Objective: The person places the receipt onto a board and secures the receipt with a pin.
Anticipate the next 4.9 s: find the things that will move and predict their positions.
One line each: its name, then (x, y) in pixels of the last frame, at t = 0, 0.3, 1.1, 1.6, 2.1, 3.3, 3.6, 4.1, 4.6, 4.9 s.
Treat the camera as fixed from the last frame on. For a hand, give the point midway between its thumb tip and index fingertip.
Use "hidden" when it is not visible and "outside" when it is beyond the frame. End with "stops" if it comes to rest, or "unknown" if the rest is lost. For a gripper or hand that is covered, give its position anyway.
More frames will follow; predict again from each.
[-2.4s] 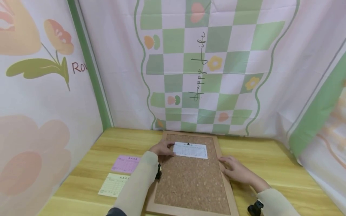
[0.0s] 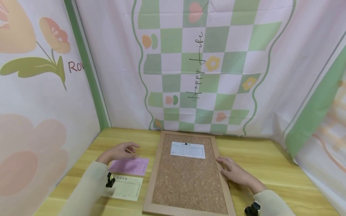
pink receipt: (129, 166) (129, 166) (129, 166) (130, 166) (131, 166) (130, 164) (131, 164) (130, 163) (131, 161) (132, 159)
left hand: (145, 152) (139, 154) (127, 161) (127, 163) (127, 163) (125, 157) (124, 157) (124, 156) (124, 154) (124, 152)

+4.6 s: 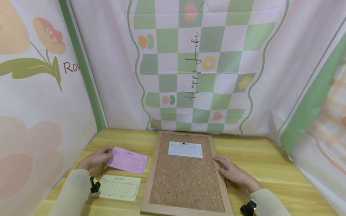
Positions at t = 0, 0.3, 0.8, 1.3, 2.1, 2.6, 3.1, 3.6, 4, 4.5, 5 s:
pink receipt: (127, 160) (128, 158) (128, 156) (131, 154) (145, 155) (155, 154) (163, 155) (171, 157) (175, 157) (178, 157) (183, 158)
left hand: (121, 155) (122, 153) (121, 149) (124, 146) (138, 147) (148, 148) (155, 148) (163, 150) (167, 150) (169, 151) (172, 153)
right hand: (221, 162) (221, 162) (221, 162) (221, 162) (220, 162) (220, 163) (217, 162) (208, 161) (203, 160) (205, 162) (209, 162)

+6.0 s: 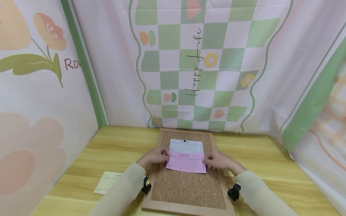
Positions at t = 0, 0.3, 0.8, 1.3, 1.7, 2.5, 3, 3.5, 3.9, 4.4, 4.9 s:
right hand: (212, 163) (212, 164) (212, 165) (212, 165) (213, 165) (213, 165) (213, 166) (220, 161) (229, 160) (240, 163) (242, 168)

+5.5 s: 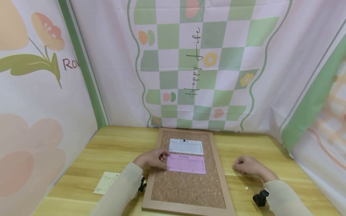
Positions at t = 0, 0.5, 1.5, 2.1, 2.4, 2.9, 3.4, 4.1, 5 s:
small pink push pin: hidden hidden (223, 162) (214, 158) (208, 157) (197, 156) (189, 155) (183, 155) (183, 155)
right hand: (242, 168) (242, 167) (232, 162) (222, 158) (216, 157) (205, 157) (197, 155) (192, 154) (191, 154)

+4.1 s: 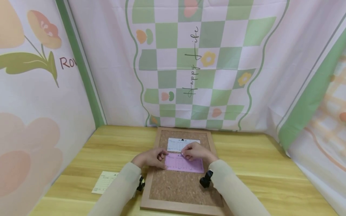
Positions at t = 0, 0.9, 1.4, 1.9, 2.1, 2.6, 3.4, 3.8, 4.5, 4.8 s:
right hand: (190, 153) (190, 154) (190, 154) (190, 154) (190, 154) (190, 154) (190, 155) (193, 154) (210, 157) (217, 160)

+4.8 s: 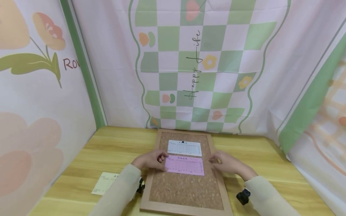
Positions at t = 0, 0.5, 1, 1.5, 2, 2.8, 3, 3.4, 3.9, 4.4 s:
yellow receipt: (104, 183) (104, 183) (104, 183) (104, 183) (104, 183) (104, 183) (104, 183) (104, 183) (118, 186) (118, 185)
left hand: (175, 163) (175, 163) (174, 162) (168, 160) (148, 166) (121, 177) (120, 177) (118, 179) stops
right hand: (217, 163) (222, 168) stops

